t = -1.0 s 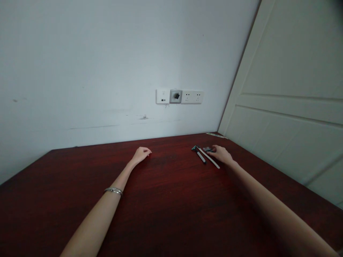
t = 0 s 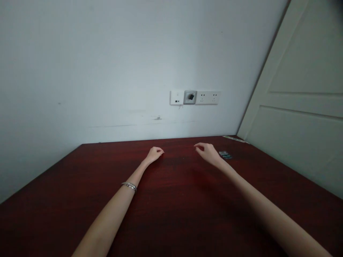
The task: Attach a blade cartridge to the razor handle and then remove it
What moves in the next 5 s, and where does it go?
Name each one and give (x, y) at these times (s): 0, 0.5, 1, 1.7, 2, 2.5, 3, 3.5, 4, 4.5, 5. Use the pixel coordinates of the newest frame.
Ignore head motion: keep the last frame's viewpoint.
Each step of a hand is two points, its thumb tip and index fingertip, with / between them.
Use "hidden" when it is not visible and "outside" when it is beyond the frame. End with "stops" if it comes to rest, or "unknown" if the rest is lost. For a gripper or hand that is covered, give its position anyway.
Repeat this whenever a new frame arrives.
gray and black razor handle: (216, 160) (216, 160) (216, 160) (216, 160) (216, 160) (216, 159) (215, 159) (215, 157) (200, 149) (175, 151) (164, 153)
green razor blade cartridge: (208, 150) (208, 150) (208, 150) (208, 150) (208, 150) (208, 150) (209, 150) (210, 150) (197, 136) (173, 135) (163, 136)
left hand: (162, 152)/(165, 154) (147, 152)/(149, 148) (150, 153)/(151, 151) (151, 153)/(152, 150) (151, 153)/(152, 150) (151, 153)/(152, 150) (152, 153)/(153, 150) (151, 154)/(153, 150) (152, 153)/(154, 153) (173, 145)/(174, 150) (163, 148)/(162, 152)
right hand: (198, 149)/(194, 147) (178, 159)/(176, 155) (179, 158)/(178, 153) (181, 158)/(179, 152) (181, 158)/(179, 153) (197, 149)/(196, 144) (215, 160)/(220, 162) (214, 160)/(218, 163) (201, 152)/(203, 158) (173, 156)/(177, 163) (162, 160)/(167, 164)

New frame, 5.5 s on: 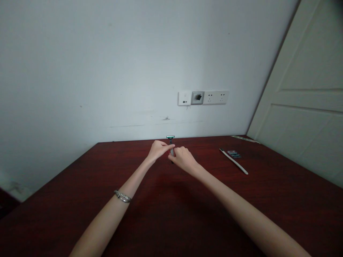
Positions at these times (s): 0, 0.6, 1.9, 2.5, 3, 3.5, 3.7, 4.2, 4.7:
gray and black razor handle: (173, 150) (161, 157) (154, 167) (169, 169) (172, 169) stops
white toothbrush: (234, 161) (234, 161) (233, 162) (186, 169) (183, 173) stops
green razor blade cartridge: (170, 137) (162, 144) (156, 156) (171, 157) (171, 157) (172, 157) (175, 158) stops
left hand: (174, 146)/(170, 151) (164, 154)/(162, 158) (157, 167)/(154, 170) (171, 168)/(170, 170) (173, 167)/(171, 170) (175, 166)/(171, 171) (175, 164)/(169, 170) (165, 146)/(164, 151) (159, 149)/(160, 152)
right hand: (171, 155)/(174, 155) (201, 156)/(204, 158) (234, 166)/(241, 172) (187, 175)/(191, 178) (184, 179)/(187, 182) (183, 180)/(189, 182) (182, 178)/(190, 182) (228, 152)/(230, 149) (233, 155)/(240, 149)

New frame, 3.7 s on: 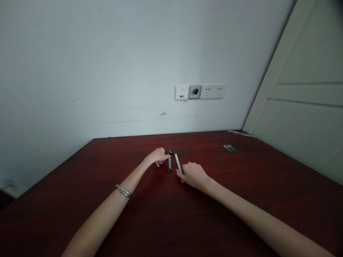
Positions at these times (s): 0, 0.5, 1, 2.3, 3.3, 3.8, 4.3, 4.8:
clear blade cartridge case: (230, 148) (230, 147) (231, 146) (183, 154) stops
left hand: (170, 157)/(165, 162) (161, 139)/(160, 144) (155, 142)/(156, 146) (155, 143)/(156, 147) (154, 142)/(156, 146) (156, 140)/(156, 145) (171, 152)/(166, 155) (171, 153)/(167, 156)
right hand: (177, 170)/(185, 173) (223, 144)/(225, 141) (228, 147)/(234, 142) (180, 156)/(185, 153) (192, 147)/(194, 150) stops

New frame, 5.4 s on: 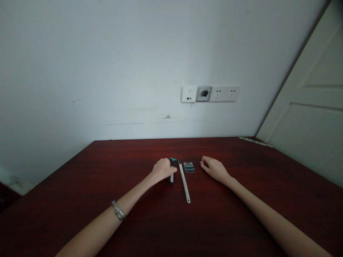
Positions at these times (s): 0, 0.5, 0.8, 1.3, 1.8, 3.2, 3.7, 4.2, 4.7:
gray and black razor handle: (172, 173) (177, 156) (180, 149) (185, 152) (190, 157) (195, 168) (193, 169) (191, 171) (191, 172)
green razor blade cartridge: (174, 159) (176, 140) (179, 132) (180, 134) (184, 139) (188, 150) (188, 153) (187, 156) (187, 156)
left hand: (173, 169)/(170, 173) (178, 151)/(173, 157) (182, 143)/(178, 148) (186, 147)/(182, 152) (188, 152)/(190, 155) (181, 141)/(194, 145) (182, 141)/(197, 146) (184, 142)/(201, 147) (185, 142)/(201, 148)
right hand: (203, 163)/(204, 166) (202, 163)/(204, 166) (203, 162)/(205, 165) (196, 147)/(189, 152) (198, 145)/(187, 156) (196, 152)/(194, 170) (192, 156)/(192, 172) (191, 160)/(192, 176) (191, 160)/(192, 177)

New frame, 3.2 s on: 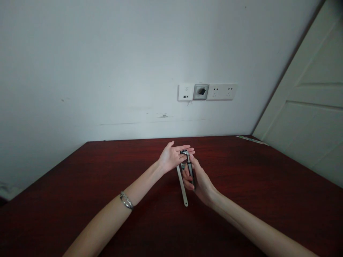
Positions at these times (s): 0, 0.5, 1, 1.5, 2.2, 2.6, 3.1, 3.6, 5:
green razor blade cartridge: (184, 151) (184, 154) (183, 157) (183, 157) (177, 158) (174, 157) (163, 158) (162, 160) hidden
left hand: (175, 142)/(189, 146) (177, 143)/(192, 148) (179, 143)/(195, 149) (179, 143)/(196, 150) (179, 144)/(195, 149) (176, 143)/(191, 147) (171, 148)/(175, 154) (167, 159)/(173, 157) (166, 165)/(170, 161)
right hand: (191, 155)/(188, 174) (186, 159)/(186, 177) (185, 164)/(186, 181) (185, 164)/(186, 182) (185, 164)/(187, 182) (187, 162)/(187, 180) (183, 166)/(187, 172) (182, 167)/(186, 171) (180, 171)/(184, 176)

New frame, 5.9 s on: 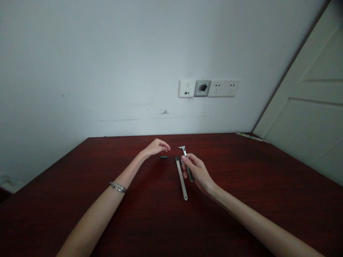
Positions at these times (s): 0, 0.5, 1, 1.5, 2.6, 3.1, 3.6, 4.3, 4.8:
gray and black razor handle: (188, 164) (186, 158) (180, 151) (171, 138) (168, 138) (171, 145) stops
white toothbrush: (182, 178) (182, 178) (182, 178) (181, 179) (190, 158) (199, 133) (191, 146) (190, 146) (189, 148)
left hand: (168, 149)/(171, 150) (175, 165)/(177, 166) (185, 155)/(187, 160) (176, 140)/(177, 143) (173, 141)/(172, 140) (176, 149)/(177, 146) (174, 145)/(173, 150) unknown
right hand: (183, 156)/(183, 161) (185, 151)/(185, 151) (182, 143)/(182, 143) (180, 170)/(188, 175) (188, 158)/(190, 161) (204, 138)/(200, 141) (197, 148)/(196, 151) stops

